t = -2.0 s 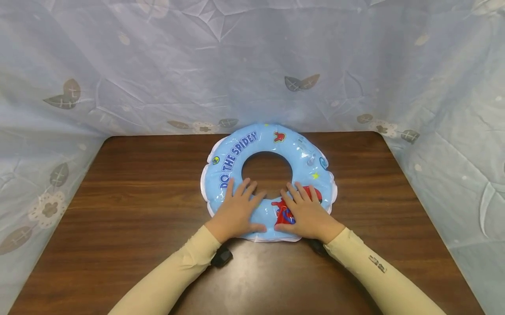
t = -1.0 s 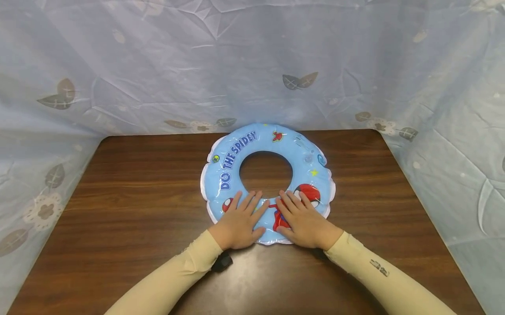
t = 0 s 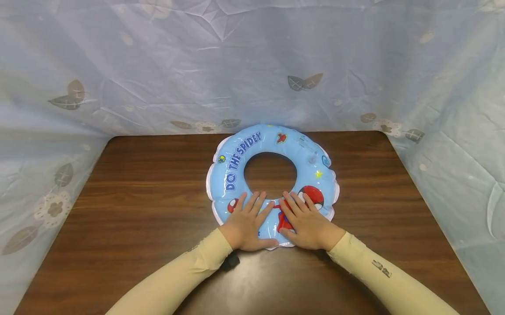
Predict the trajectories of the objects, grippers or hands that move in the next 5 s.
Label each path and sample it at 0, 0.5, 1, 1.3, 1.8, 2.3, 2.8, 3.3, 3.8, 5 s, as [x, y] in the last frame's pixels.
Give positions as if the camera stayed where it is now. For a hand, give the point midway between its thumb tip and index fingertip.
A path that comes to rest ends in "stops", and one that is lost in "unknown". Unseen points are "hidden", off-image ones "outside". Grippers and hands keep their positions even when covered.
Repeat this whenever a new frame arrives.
left hand: [275, 221] [277, 222] [275, 229] [278, 227] [278, 227] [268, 224] [266, 225] [266, 225] [253, 203] [249, 201]

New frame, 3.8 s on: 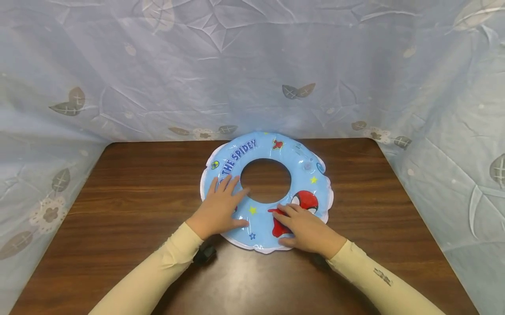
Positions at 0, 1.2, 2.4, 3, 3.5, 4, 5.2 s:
left hand: [249, 206] [244, 205] [245, 204] [257, 225] [257, 223] [256, 219] [243, 212]
right hand: [276, 228] [281, 218] [281, 218] [273, 225] [272, 226] [273, 226] [286, 216]

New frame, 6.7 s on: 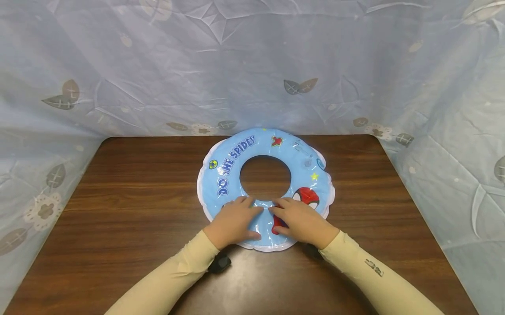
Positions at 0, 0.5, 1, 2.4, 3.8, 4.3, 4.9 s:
left hand: [262, 222] [262, 222] [262, 220] [244, 203] [240, 189] [232, 188] [233, 191]
right hand: [272, 221] [271, 222] [272, 222] [285, 210] [292, 198] stops

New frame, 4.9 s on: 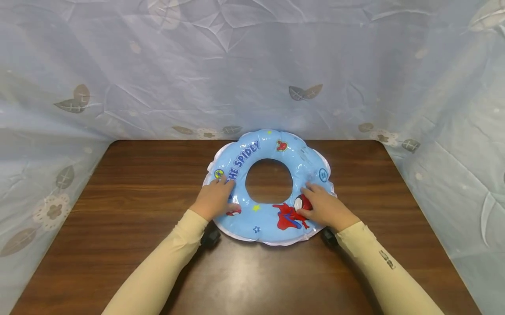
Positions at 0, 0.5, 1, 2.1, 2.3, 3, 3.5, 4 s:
left hand: [237, 195] [237, 194] [239, 186] [240, 192] [249, 211] [255, 230] [258, 219] [253, 231]
right hand: [298, 201] [298, 201] [300, 192] [296, 197] [290, 204] [281, 229] [282, 222] [287, 222]

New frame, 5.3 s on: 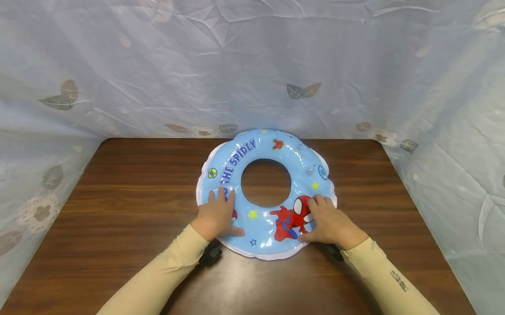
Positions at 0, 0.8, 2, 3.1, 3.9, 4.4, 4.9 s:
blue Spider-Man inflatable swim ring: [266, 190] [267, 191] [264, 189] [255, 197] [260, 192] stops
left hand: [238, 210] [237, 211] [231, 210] [234, 238] [267, 237] [256, 219] [250, 224]
right hand: [301, 222] [279, 236] [311, 210] [291, 221] [275, 226] [286, 220] [267, 234]

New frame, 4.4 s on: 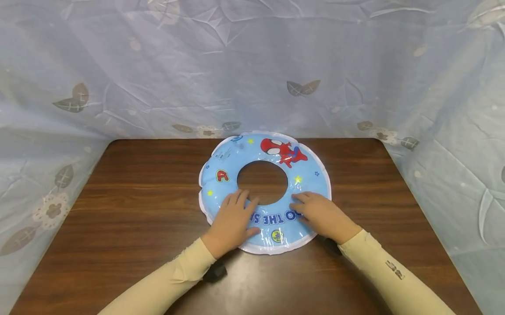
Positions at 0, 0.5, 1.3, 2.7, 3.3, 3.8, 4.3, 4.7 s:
left hand: [259, 216] [254, 221] [243, 201] [246, 200] [244, 198] [247, 206] stops
right hand: [289, 216] [271, 230] [284, 227] [286, 211] [287, 208] [286, 211] [284, 213] [288, 207]

